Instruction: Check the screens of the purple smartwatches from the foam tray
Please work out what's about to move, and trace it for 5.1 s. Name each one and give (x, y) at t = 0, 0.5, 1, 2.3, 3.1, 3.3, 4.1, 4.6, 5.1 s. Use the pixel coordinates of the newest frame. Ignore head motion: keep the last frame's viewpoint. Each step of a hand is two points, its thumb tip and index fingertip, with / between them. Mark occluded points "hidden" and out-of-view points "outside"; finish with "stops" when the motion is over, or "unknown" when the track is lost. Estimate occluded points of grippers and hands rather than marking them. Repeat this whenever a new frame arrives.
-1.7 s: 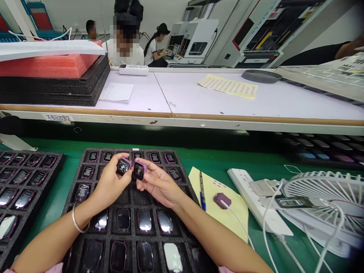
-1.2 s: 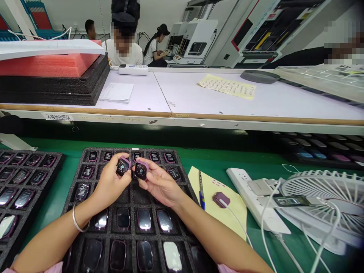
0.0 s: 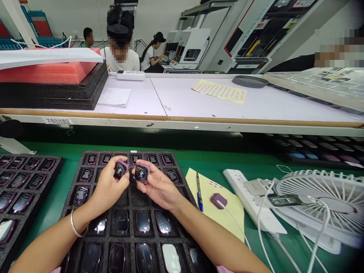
purple smartwatch: (120, 170) (120, 170) (120, 170) (127, 166) (130, 169) (130, 170) (129, 168) (132, 170) (132, 170)
purple smartwatch: (141, 174) (143, 170) (142, 172) (142, 166) (145, 168) (145, 168) (144, 167) (146, 170) (146, 170)
left hand: (127, 172)/(127, 160) (128, 173)/(126, 160) (128, 173)/(126, 160) (125, 159)/(125, 151) (132, 170)/(129, 160) (133, 172)/(130, 160) (133, 173)/(130, 161) (132, 165)/(131, 162) (134, 171)/(132, 163)
right hand: (148, 176)/(138, 162) (148, 173)/(139, 160) (149, 174)/(140, 160) (148, 161)/(140, 155) (144, 169)/(141, 160) (142, 172)/(141, 160) (142, 173)/(141, 159) (147, 165)/(142, 162) (143, 170)/(142, 163)

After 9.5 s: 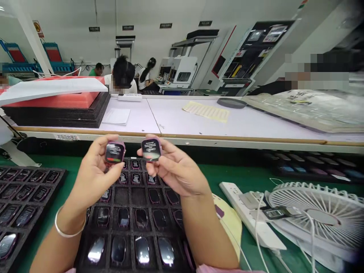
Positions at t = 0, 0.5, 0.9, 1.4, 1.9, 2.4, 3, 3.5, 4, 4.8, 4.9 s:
purple smartwatch: (115, 152) (123, 148) (128, 148) (128, 150) (130, 152) (133, 154) (135, 155) (135, 154) (129, 145) (128, 102) (128, 110)
purple smartwatch: (151, 149) (149, 147) (149, 149) (150, 151) (149, 152) (152, 154) (153, 154) (152, 153) (153, 147) (158, 102) (158, 111)
left hand: (125, 162)/(117, 138) (129, 154)/(122, 134) (132, 155)/(127, 130) (133, 158)/(131, 134) (135, 160)/(132, 139) (133, 158)/(135, 141) (133, 157)/(136, 142) (132, 157)/(134, 141) (129, 150)/(128, 127) (137, 112)/(128, 78) (139, 120)/(128, 85)
right hand: (161, 158)/(150, 138) (156, 145)/(145, 136) (152, 156)/(147, 136) (152, 160)/(149, 139) (149, 161)/(147, 139) (148, 158)/(146, 144) (148, 159)/(149, 144) (149, 159)/(148, 143) (161, 139)/(151, 134) (165, 94)/(155, 85) (159, 117)/(154, 93)

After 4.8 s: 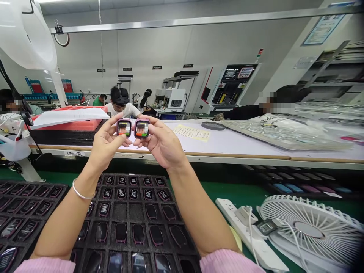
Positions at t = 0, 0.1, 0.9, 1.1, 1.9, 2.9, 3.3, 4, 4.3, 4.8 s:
purple smartwatch: (124, 128) (124, 133) (125, 127) (127, 147) (128, 161) (128, 173) (128, 176) (125, 174) (123, 172) (126, 175)
purple smartwatch: (142, 129) (142, 134) (142, 129) (143, 149) (143, 162) (142, 173) (141, 176) stops
left hand: (129, 135)/(124, 114) (130, 139)/(124, 119) (133, 137)/(126, 116) (133, 156)/(128, 136) (131, 164)/(129, 151) (129, 176)/(129, 163) (129, 178)/(128, 165) unknown
right hand: (145, 125)/(140, 119) (142, 137)/(140, 124) (141, 137)/(141, 120) (143, 157)/(142, 138) (142, 164)/(140, 153) (140, 177)/(139, 165) (141, 176)/(139, 169) unknown

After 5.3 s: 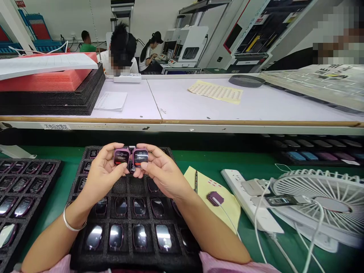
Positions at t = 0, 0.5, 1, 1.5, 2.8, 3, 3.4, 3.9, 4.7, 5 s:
left hand: (128, 163)/(123, 147) (128, 164)/(125, 148) (127, 160)/(124, 149) (127, 159)/(123, 155) (127, 161)/(124, 154) (128, 162)/(123, 152) (130, 169)/(126, 152) (127, 162)/(125, 153) (128, 166)/(124, 149) (128, 165)/(124, 149)
right hand: (140, 165)/(137, 146) (141, 161)/(139, 149) (141, 169)/(138, 150) (142, 157)/(137, 155) (140, 160)/(138, 154) (137, 169)/(137, 152) (140, 160)/(140, 153) (138, 163)/(142, 151) (138, 168)/(141, 151) (143, 158)/(141, 151)

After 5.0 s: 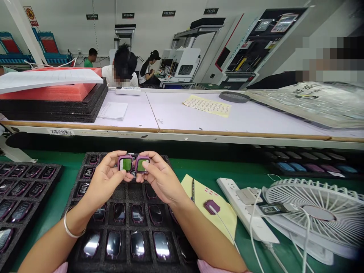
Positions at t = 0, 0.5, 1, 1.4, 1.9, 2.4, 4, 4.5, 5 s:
purple smartwatch: (126, 164) (124, 164) (123, 159) (125, 165) (117, 168) (116, 183) (114, 194) hidden hidden
purple smartwatch: (143, 165) (142, 164) (140, 161) (142, 166) (142, 174) (137, 190) (132, 195) hidden hidden
purple smartwatch: (151, 192) (151, 192) (151, 192) (151, 192) (151, 192) hidden (115, 171) (116, 179) (117, 181)
left hand: (128, 169)/(125, 154) (124, 161)/(123, 155) (126, 166)/(122, 148) (124, 162)/(125, 153) (120, 163)/(120, 157) (119, 186)/(121, 177) (123, 172)/(121, 166) (121, 180)/(119, 170) (121, 183)/(121, 171)
right hand: (142, 162)/(140, 157) (144, 160)/(140, 155) (139, 170)/(138, 152) (140, 161)/(139, 159) (144, 176)/(137, 165) (137, 198)/(131, 183) (134, 177)/(128, 168) (134, 183)/(128, 171) (136, 185)/(128, 173)

